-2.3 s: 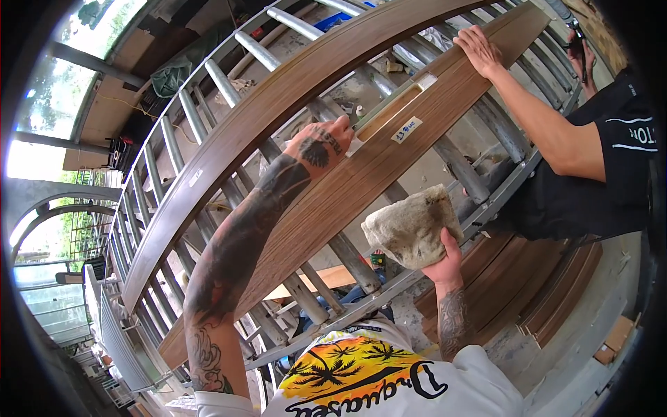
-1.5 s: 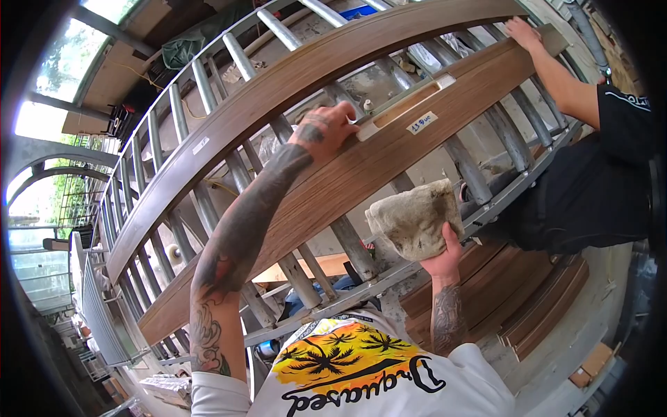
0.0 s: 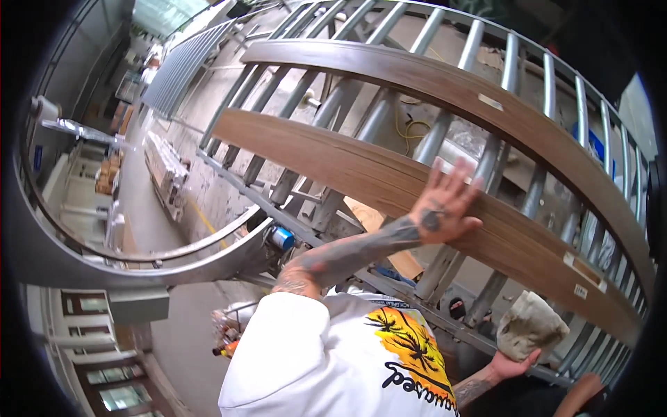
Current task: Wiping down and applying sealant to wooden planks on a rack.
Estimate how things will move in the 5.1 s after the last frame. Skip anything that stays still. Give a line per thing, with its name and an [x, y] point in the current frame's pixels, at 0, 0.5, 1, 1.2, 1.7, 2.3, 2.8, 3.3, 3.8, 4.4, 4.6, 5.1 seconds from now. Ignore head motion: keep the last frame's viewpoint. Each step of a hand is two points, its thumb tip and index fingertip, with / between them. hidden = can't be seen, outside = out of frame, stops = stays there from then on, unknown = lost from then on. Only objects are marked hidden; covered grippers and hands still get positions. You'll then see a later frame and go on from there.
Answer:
dirty beige cloth rag: [529, 326] [489, 238] [315, 151] [261, 126] [205, 129] [186, 138] [192, 148] [195, 152] [242, 129] [335, 170] [327, 177] [412, 231]
left hand: [477, 224]/[477, 177] [285, 155]/[264, 138] [222, 129]/[225, 125] [217, 129]/[224, 126] [196, 155]/[200, 151] [191, 148]/[183, 144] [192, 157]/[186, 147] [195, 160]/[190, 152] [207, 121]/[211, 116] [259, 138]/[267, 114] [280, 159]/[304, 117] [261, 158]/[287, 118]
right hand: [542, 350]/[543, 328] [489, 262]/[497, 236] [312, 171]/[306, 147] [266, 147]/[249, 128] [203, 133]/[203, 128] [183, 144]/[184, 141] [192, 156]/[192, 148] [197, 158]/[197, 149] [231, 146]/[225, 129] [318, 179]/[326, 152] [310, 188]/[318, 162] [397, 246]/[410, 217]

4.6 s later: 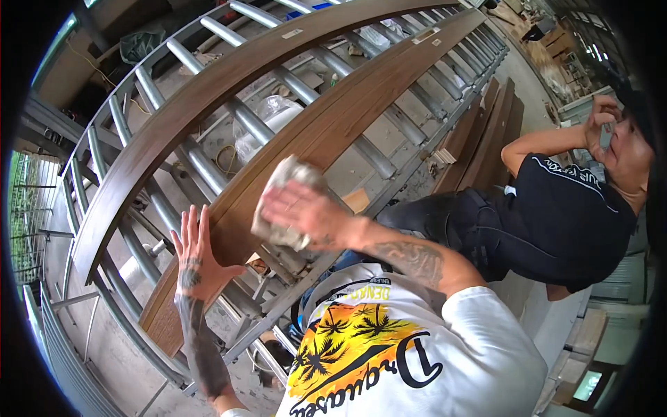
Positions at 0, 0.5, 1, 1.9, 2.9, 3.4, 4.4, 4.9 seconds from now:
dirty beige cloth rag: [289, 202] [372, 131] [290, 202] [402, 75] [435, 56] [415, 63] [403, 55] [393, 59]
left hand: [236, 269]/[202, 208] [226, 297]/[191, 235] [222, 289]/[198, 233] [274, 226]/[259, 152] [292, 210]/[282, 139] [297, 140]/[268, 133] [292, 142]/[273, 133] [300, 140]/[279, 130]
right hand: [292, 230]/[268, 206] [379, 151]/[360, 128] [298, 224]/[271, 201] [381, 90]/[381, 69] [421, 65]/[427, 52] [421, 79]/[406, 62] [416, 58]/[399, 49] [402, 61]/[388, 52]

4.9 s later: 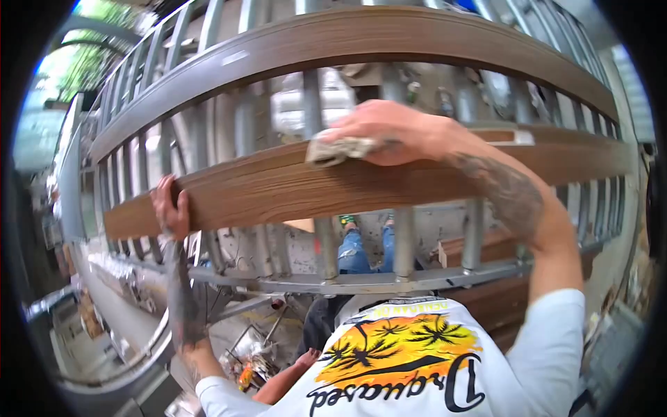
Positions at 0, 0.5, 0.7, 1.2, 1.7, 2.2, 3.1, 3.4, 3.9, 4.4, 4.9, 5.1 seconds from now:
dirty beige cloth rag: [342, 149] [221, 179] [189, 182] [338, 160] [191, 192] [113, 212] [140, 225] [122, 217] [121, 217] [118, 216] [115, 223] [120, 219]
long wooden plank with a slot: [401, 175] [401, 175] [401, 175] [401, 175] [401, 175] [253, 172] [267, 180] [268, 177] stops
left hand: [181, 195]/[170, 178] [184, 196]/[170, 178] [172, 207]/[156, 189] [120, 263]/[118, 259] [113, 237]/[121, 230] [115, 242]/[124, 225] [110, 224]/[110, 218] [109, 226]/[109, 218] [109, 226]/[109, 219] [110, 227]/[110, 219] [106, 235]/[109, 223] [106, 241]/[112, 222]
right hand: [375, 155]/[327, 139] [249, 178]/[207, 173] [212, 192]/[180, 183] [341, 181]/[331, 148] [205, 205]/[181, 187] [121, 227]/[111, 217] [145, 239]/[139, 221] [127, 218]/[116, 210] [130, 217]/[112, 211] [125, 215]/[114, 212] [123, 228]/[110, 224] [136, 233]/[115, 227]

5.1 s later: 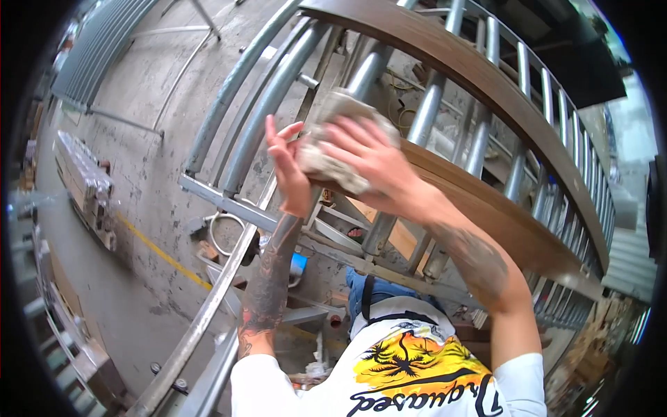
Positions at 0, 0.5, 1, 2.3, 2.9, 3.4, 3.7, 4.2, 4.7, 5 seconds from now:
dirty beige cloth rag: [344, 141] [365, 154] [422, 162] [365, 132] [374, 92] [338, 103] [371, 110] [326, 101] [345, 77] [365, 118]
long wooden plank with a slot: [537, 250] [537, 250] [537, 249] [499, 238] [500, 233] [504, 231] [508, 233] [490, 229] [478, 221] [493, 228]
left hand: [266, 147]/[275, 117] [217, 153]/[219, 137] [322, 126]/[319, 114] [323, 130]/[323, 120] stops
right hand: [360, 190]/[323, 145] [377, 176]/[365, 160] [440, 173]/[424, 147] [380, 138]/[349, 113] [368, 110]/[366, 91] [345, 107]/[353, 100] [365, 114]/[366, 108] [346, 105]/[343, 98] [360, 96]/[355, 81] [381, 125]/[373, 111]

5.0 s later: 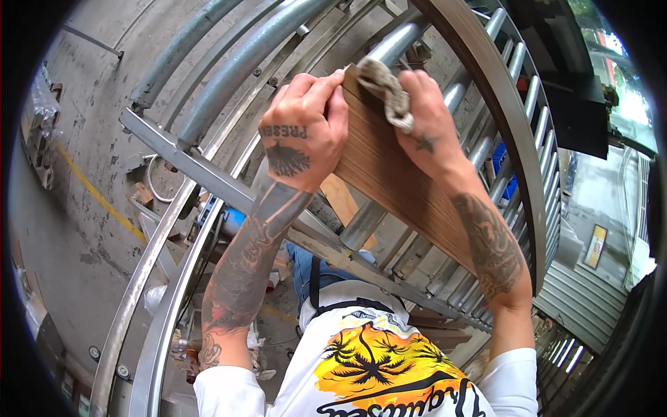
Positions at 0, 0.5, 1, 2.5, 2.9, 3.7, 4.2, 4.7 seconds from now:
dirty beige cloth rag: [385, 91] [364, 57] [355, 58] [478, 266] [479, 289] [472, 293] [475, 203] [147, 67]
long wooden plank with a slot: [453, 231] [457, 242] [458, 238] [468, 239] stops
left hand: [338, 88]/[343, 73] [345, 85]/[345, 75] [338, 86]/[339, 74] [358, 65]/[346, 56] [352, 59]/[345, 54] [326, 38]/[325, 38] [224, 154]/[223, 129] [219, 179]/[208, 165]
right hand: [400, 106]/[399, 88] [376, 71]/[378, 64] [370, 78]/[374, 64] [491, 264]/[492, 253] [492, 288]/[494, 276] [483, 297]/[485, 288] [482, 213]/[485, 194] [145, 92]/[140, 88]

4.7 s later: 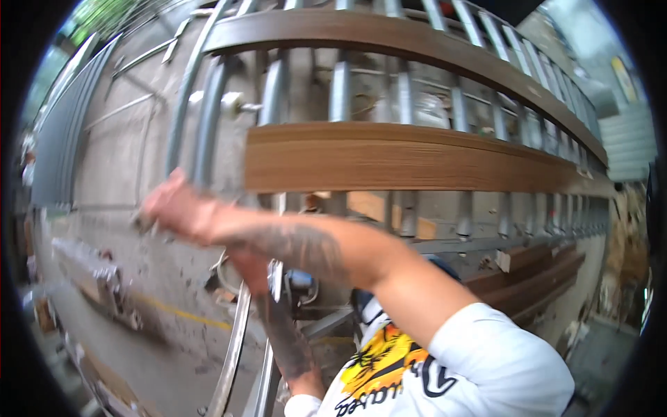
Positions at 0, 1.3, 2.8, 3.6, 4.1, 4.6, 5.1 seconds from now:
dirty beige cloth rag: [146, 219] [442, 167] [583, 182] [581, 162] [577, 158] [579, 177] [591, 173]
left hand: [239, 256]/[227, 251] [498, 164]/[514, 146] [567, 164]/[566, 158] [561, 159]/[561, 160] [576, 206]/[579, 198] [569, 195]/[574, 173] [559, 192]/[570, 157]
right hand: [154, 231]/[150, 230] [433, 185]/[430, 162] [580, 185]/[584, 178] [583, 169]/[583, 161] [576, 161]/[577, 155] [574, 181]/[579, 169] [586, 178]/[591, 170]

